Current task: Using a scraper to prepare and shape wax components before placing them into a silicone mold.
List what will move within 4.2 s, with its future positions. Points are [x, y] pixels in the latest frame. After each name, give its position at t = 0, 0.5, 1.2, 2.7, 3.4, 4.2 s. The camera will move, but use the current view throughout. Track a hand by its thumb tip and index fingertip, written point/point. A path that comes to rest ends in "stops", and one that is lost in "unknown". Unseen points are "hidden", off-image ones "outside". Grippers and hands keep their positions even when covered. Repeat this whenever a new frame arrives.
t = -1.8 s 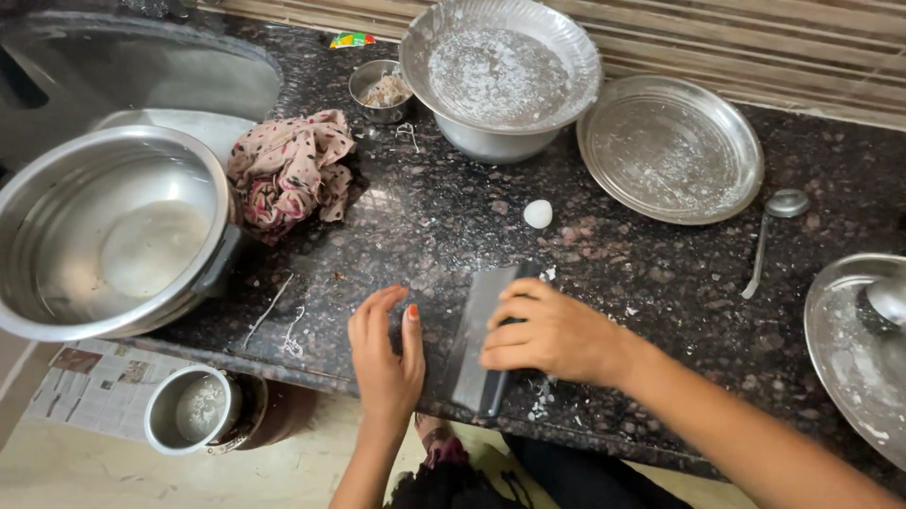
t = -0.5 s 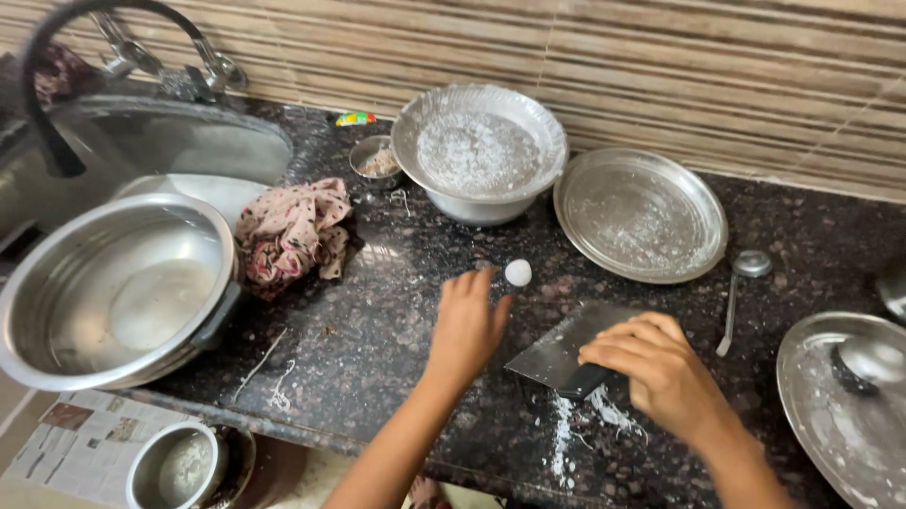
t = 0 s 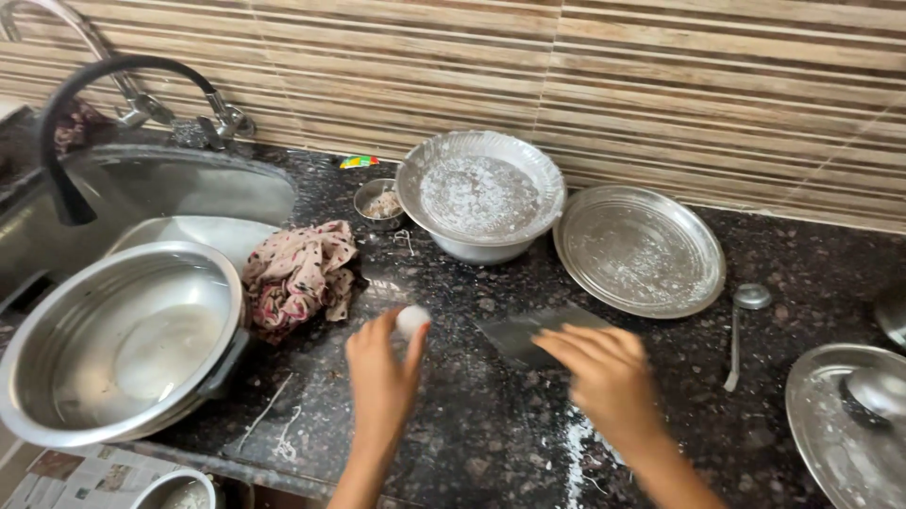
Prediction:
metal bench scraper with dark handle: [538, 336] [487, 305] [556, 408] [600, 486] outside [723, 501]
small white wax ball: [413, 321] [370, 368] [436, 363] [449, 342] stops
pile of white wax shavings: [580, 445] [580, 445] [581, 498] [605, 417] stops
left hand: [423, 327]/[399, 310] [377, 376]/[355, 362] [440, 372]/[426, 348] [500, 442]/[474, 413] [510, 443]/[490, 409] unknown
right hand: [582, 359]/[544, 341] [515, 337]/[483, 312] [594, 430]/[559, 418] [605, 475]/[588, 435] outside/[588, 507] [722, 492]/[704, 446]

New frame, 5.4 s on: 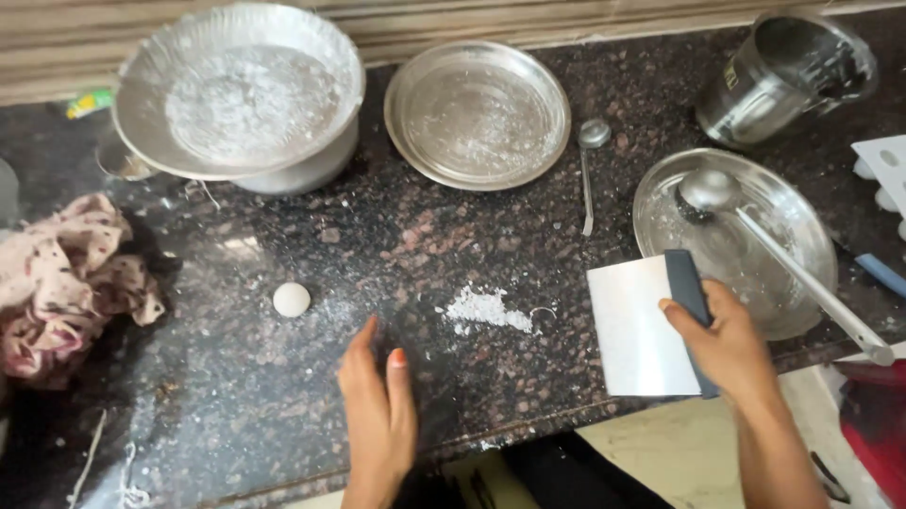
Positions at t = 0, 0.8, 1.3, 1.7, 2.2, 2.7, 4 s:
metal bench scraper with dark handle: [650, 325] [525, 314] [517, 318] [519, 320] [515, 318] [522, 315] outside
pile of white wax shavings: [486, 310] [508, 316] [493, 317] [493, 315] [490, 317] [501, 313] outside
left hand: [391, 357]/[367, 324] [552, 350]/[483, 275] [526, 364]/[460, 293] [526, 378]/[458, 291] [517, 345]/[463, 270] [532, 344]/[464, 270] outside
right hand: [664, 305]/[674, 289] [535, 297]/[540, 290] [533, 300]/[538, 297] [532, 300]/[537, 298] [531, 301]/[536, 298] [537, 293]/[535, 296] outside

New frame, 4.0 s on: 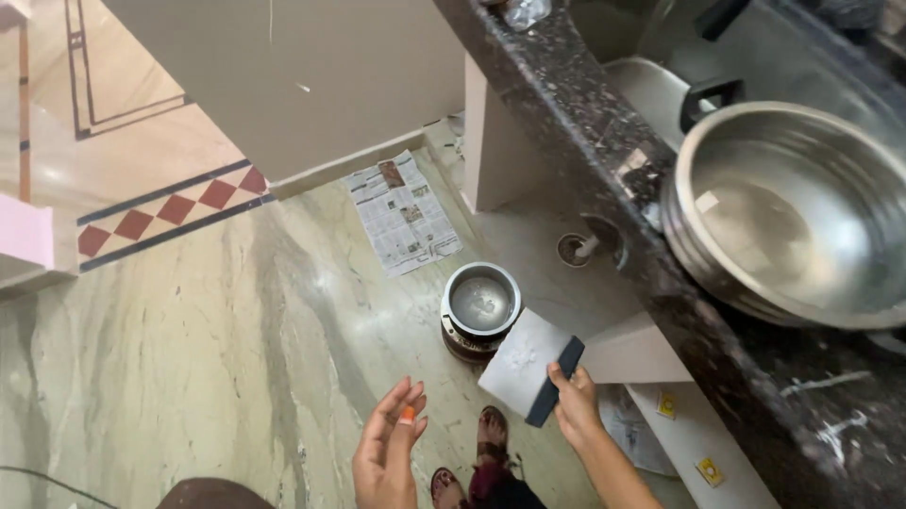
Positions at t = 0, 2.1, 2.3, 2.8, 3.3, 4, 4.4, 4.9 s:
metal bench scraper with dark handle: [531, 366] outside outside hidden hidden hidden hidden hidden
left hand: [397, 419]/[398, 389] outside outside outside outside unknown
right hand: [551, 365]/[552, 363] outside outside unknown

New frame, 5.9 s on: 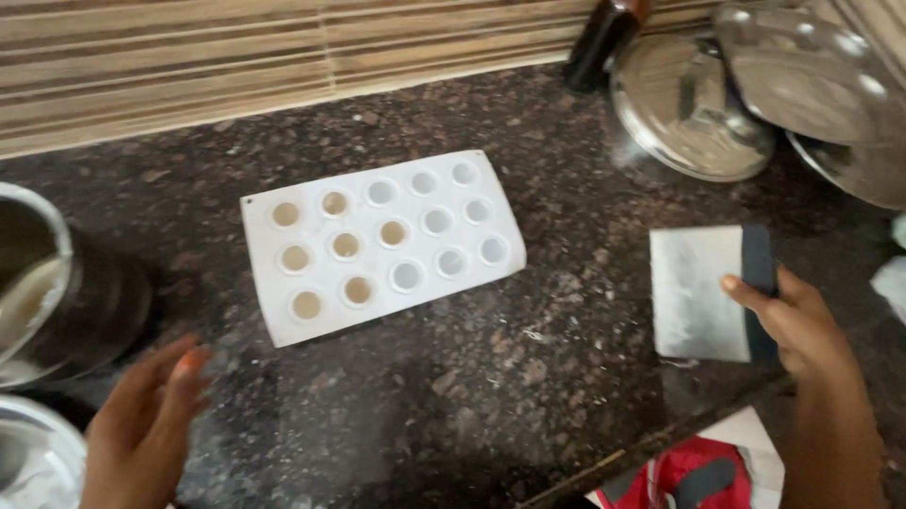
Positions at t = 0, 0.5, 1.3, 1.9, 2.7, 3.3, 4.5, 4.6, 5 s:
metal bench scraper with dark handle: [711, 293] [739, 314] [511, 345] [509, 350] [526, 349] [505, 333] [488, 346] [474, 342] [456, 342]
left hand: [188, 366]/[189, 346] [234, 401]/[231, 381] [328, 417]/[326, 389] [286, 473]/[282, 446] outside/[211, 485] [214, 492]/[213, 464] [222, 479]/[220, 449] [222, 485]/[217, 458] [244, 476]/[242, 446]
right hand: [721, 279]/[728, 278] [748, 301]/[776, 287] [528, 325]/[552, 299] [511, 336]/[536, 320] [528, 331]/[538, 320] [509, 318]/[526, 309] [488, 331]/[505, 325] [479, 330]/[497, 323] [463, 330]/[482, 322]

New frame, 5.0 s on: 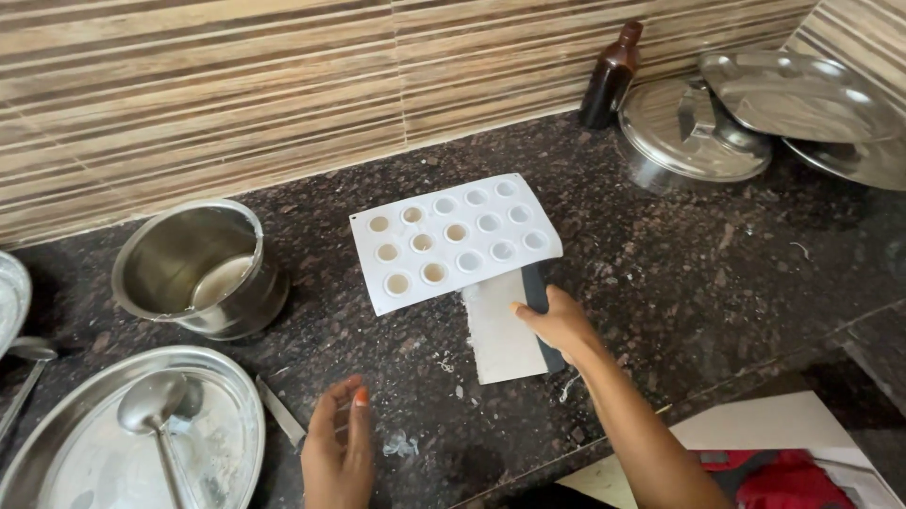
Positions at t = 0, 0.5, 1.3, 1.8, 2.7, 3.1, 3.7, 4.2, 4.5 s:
metal bench scraper with dark handle: [511, 322] [492, 343] [472, 352] [436, 369] [435, 404] [395, 410] [674, 335] [483, 397] [453, 403]
knife with blue handle: [287, 421] [287, 421] [287, 421] [287, 421] [298, 448] [311, 441] [289, 444] stops
left hand: [360, 399]/[355, 384] [358, 396]/[353, 382] [313, 443]/[307, 424] [304, 453]/[303, 432] [331, 497]/[284, 457] [294, 503]/[266, 487] outside [341, 494]/[332, 467] [368, 497]/[355, 458]
right hand: [516, 309]/[531, 307] [496, 327]/[509, 326] [472, 335]/[489, 328] [434, 355]/[447, 331] [444, 399]/[420, 396] [424, 391]/[399, 391] [677, 317]/[683, 315] [485, 375]/[494, 368] [453, 384]/[464, 372]

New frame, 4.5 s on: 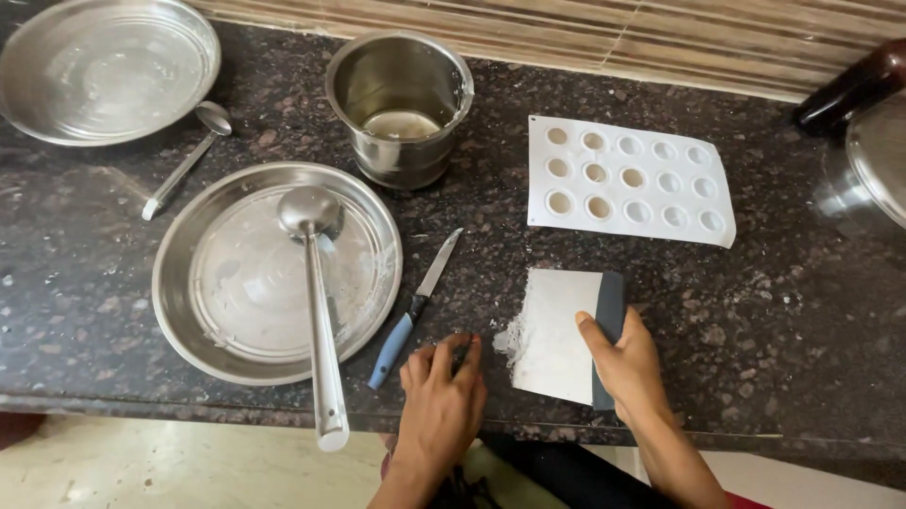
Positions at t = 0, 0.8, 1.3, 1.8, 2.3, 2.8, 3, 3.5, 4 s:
metal bench scraper with dark handle: [569, 336] [556, 331] [565, 331] [533, 330] [535, 319] [528, 318] [536, 323] [528, 362] outside
small clump of white wax scrapings: [511, 339] [505, 336] [506, 334] [521, 338] [522, 327] [513, 324] [518, 331] [513, 378] outside
left hand: [477, 381]/[475, 343] [475, 376]/[465, 346] [531, 388]/[479, 317] [527, 371]/[471, 310] [528, 353]/[473, 279] [536, 349]/[487, 282] [525, 330]/[491, 281] [286, 423]/[306, 390] outside
right hand: [582, 319]/[589, 314] [570, 314]/[576, 314] [575, 316]/[583, 313] [545, 312]/[548, 310] [546, 303]/[552, 300] [537, 301]/[540, 298] [545, 305]/[543, 306] [541, 337]/[537, 334] [4, 497]/[37, 486]

